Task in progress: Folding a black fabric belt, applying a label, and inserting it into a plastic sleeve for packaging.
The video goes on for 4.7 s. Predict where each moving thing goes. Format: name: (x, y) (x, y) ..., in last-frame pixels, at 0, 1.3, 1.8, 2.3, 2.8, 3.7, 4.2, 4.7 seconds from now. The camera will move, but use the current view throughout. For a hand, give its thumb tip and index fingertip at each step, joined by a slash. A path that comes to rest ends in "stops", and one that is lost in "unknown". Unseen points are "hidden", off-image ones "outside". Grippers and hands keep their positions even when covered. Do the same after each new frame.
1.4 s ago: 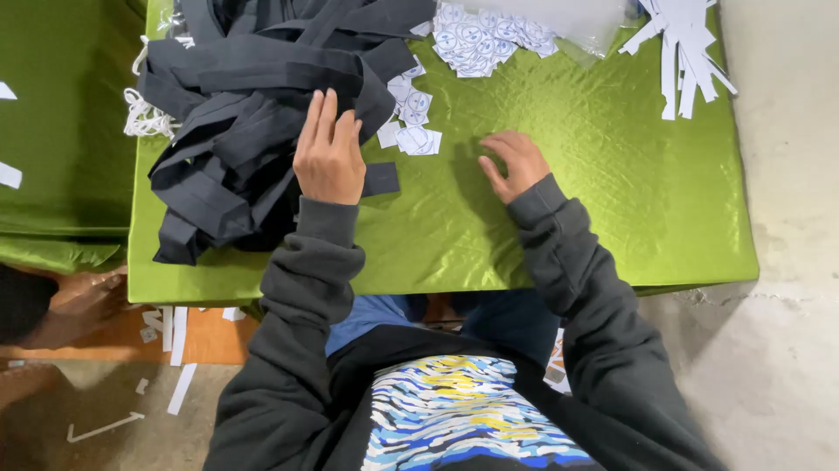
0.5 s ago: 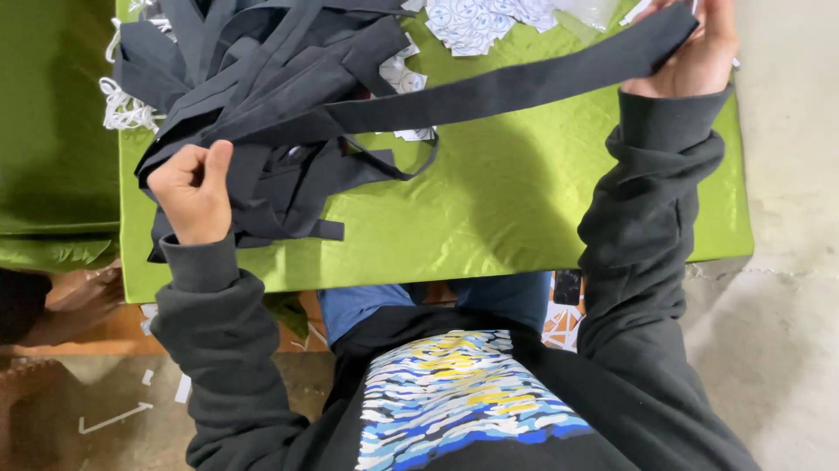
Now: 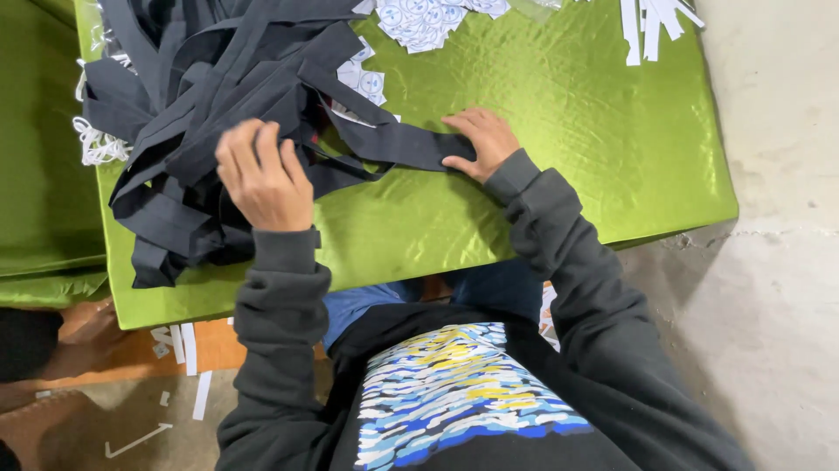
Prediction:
black fabric belt with pointed tip: (380, 140) (391, 159) (391, 174) (388, 181) (380, 172) (376, 170) (396, 157) (394, 160)
left hand: (291, 143)/(282, 130) (313, 163)/(312, 144) (340, 183)/(327, 164) (340, 184)/(326, 164) (315, 178)/(307, 164) (174, 186)/(204, 233) (426, 193)/(421, 160) (421, 201)/(418, 171)
right hand: (446, 155)/(445, 117) (543, 117)/(564, 90) (460, 169)/(462, 135) (414, 202)/(409, 162) (530, 122)/(545, 95) (587, 113)/(597, 97) (594, 108)/(607, 94) (418, 202)/(410, 168)

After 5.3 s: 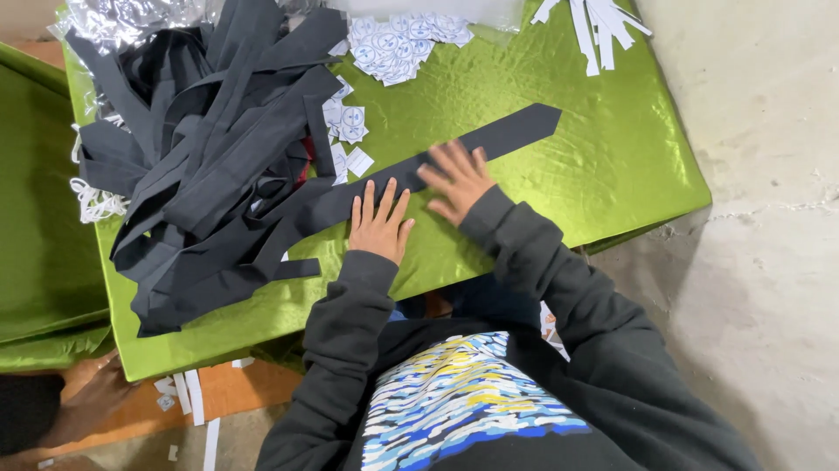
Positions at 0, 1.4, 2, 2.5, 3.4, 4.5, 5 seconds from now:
left hand: (412, 220)/(407, 191) (408, 221)/(396, 197) (409, 222)/(398, 198) (409, 222)/(398, 199) (409, 222)/(397, 199) (396, 229)/(385, 206) (399, 229)/(386, 206)
right hand: (436, 201)/(428, 167) (527, 150)/(519, 126) (523, 148)/(518, 126) (520, 147)/(518, 126) (513, 150)/(515, 127) stops

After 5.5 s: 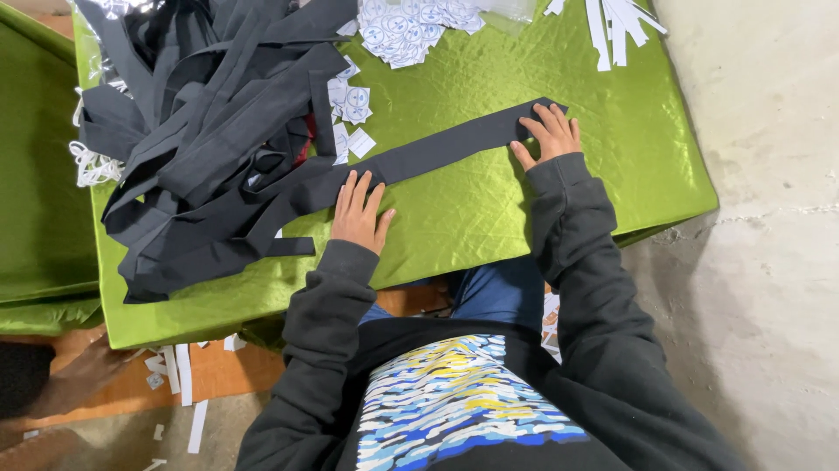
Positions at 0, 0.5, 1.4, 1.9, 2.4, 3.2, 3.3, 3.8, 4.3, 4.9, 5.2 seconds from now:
left hand: (394, 209)/(382, 185) (394, 210)/(382, 188) (388, 204)/(382, 180) (387, 204)/(380, 182) (387, 204)/(380, 182) (379, 195)/(373, 176) (379, 195)/(373, 177) (379, 195)/(372, 177) (380, 196)/(373, 178) (369, 185)/(368, 177) (352, 172)/(354, 169)

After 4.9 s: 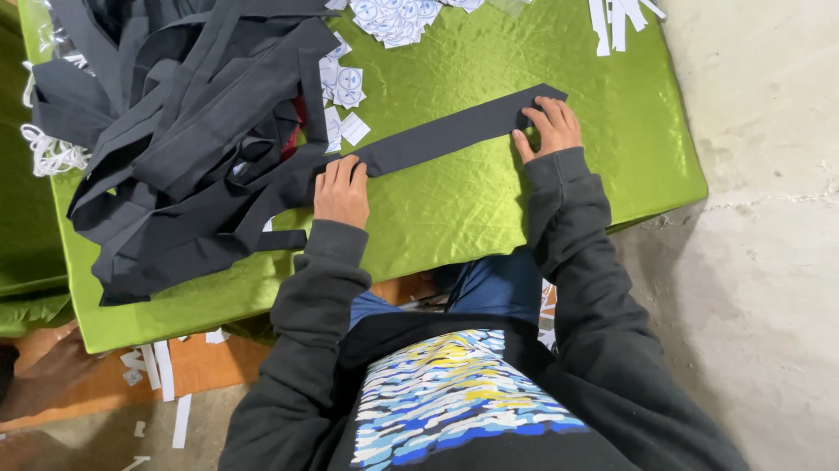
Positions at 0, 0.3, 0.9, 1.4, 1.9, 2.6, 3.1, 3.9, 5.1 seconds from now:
black fabric belt with pointed tip: (375, 158) (376, 150) (404, 153) (380, 171) (398, 159) stops
left hand: (364, 174)/(363, 166) (348, 161)/(349, 158) (360, 163)/(349, 167) (317, 169)/(304, 158) (406, 186)/(399, 162) (404, 188)/(400, 166) stops
right hand: (516, 132)/(526, 113) (516, 133)/(526, 106) (581, 37)/(590, 25) (542, 55)/(550, 45) (471, 119)/(475, 91) (530, 101)/(547, 69) (392, 194)/(377, 162) (508, 98)/(518, 68) (413, 191)/(403, 151)

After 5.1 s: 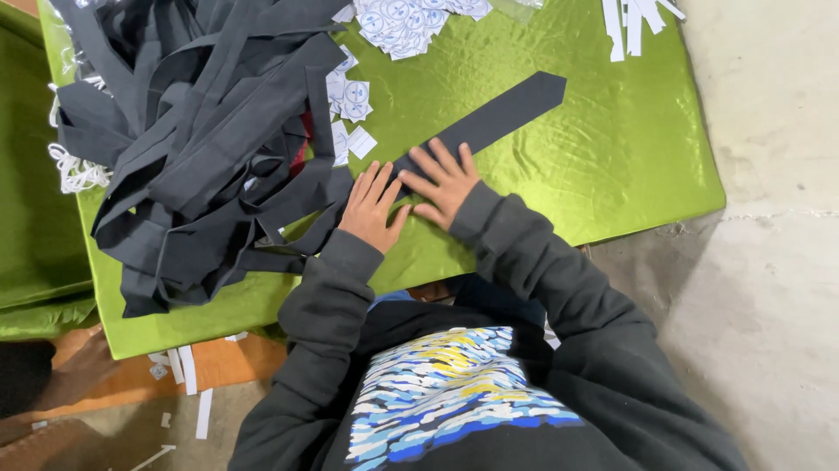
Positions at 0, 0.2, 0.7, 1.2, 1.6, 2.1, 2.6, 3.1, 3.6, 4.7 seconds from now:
black fabric belt with pointed tip: (397, 177) (398, 179) (400, 172) (399, 186) (378, 180) (384, 174) (383, 177) (386, 181) (419, 184) (434, 167)
left hand: (407, 205)/(399, 182) (405, 206)/(398, 182) (386, 191)/(386, 180) (341, 227)/(342, 201) (272, 237)/(266, 208) (407, 203)/(399, 174) (403, 202)/(403, 177) (389, 203)/(369, 158) (408, 188)/(390, 140) (369, 234)/(341, 245)
right hand: (418, 203)/(406, 165) (455, 165)/(450, 131) (547, 111)/(527, 92) (552, 67)/(557, 53) (549, 69)/(553, 58) (407, 207)/(392, 175) (536, 107)/(547, 73) (410, 176)/(413, 168) (401, 199)/(408, 181) (484, 117)/(505, 110)

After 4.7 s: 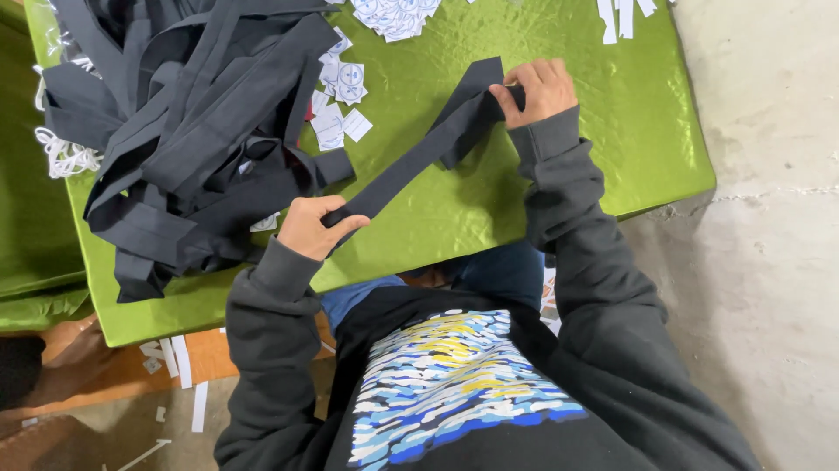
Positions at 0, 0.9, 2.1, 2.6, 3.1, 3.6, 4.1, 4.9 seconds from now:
black fabric belt with pointed tip: (433, 148) (442, 144) (477, 114) (416, 147) (438, 168) (453, 165) (362, 195) (439, 182)
left hand: (368, 215)/(341, 227) (420, 191)/(417, 207) (332, 167)/(329, 156) (424, 173)/(436, 168) (442, 170)/(452, 138) (468, 166)/(448, 182) (287, 140)/(298, 148) (453, 203)/(463, 197)
right hand: (481, 98)/(501, 91) (419, 155)/(400, 168) (541, 61)/(522, 58) (462, 184)/(418, 144) (439, 158)/(428, 135) (429, 220)/(427, 136) (459, 185)/(449, 163) (447, 207)/(482, 151)

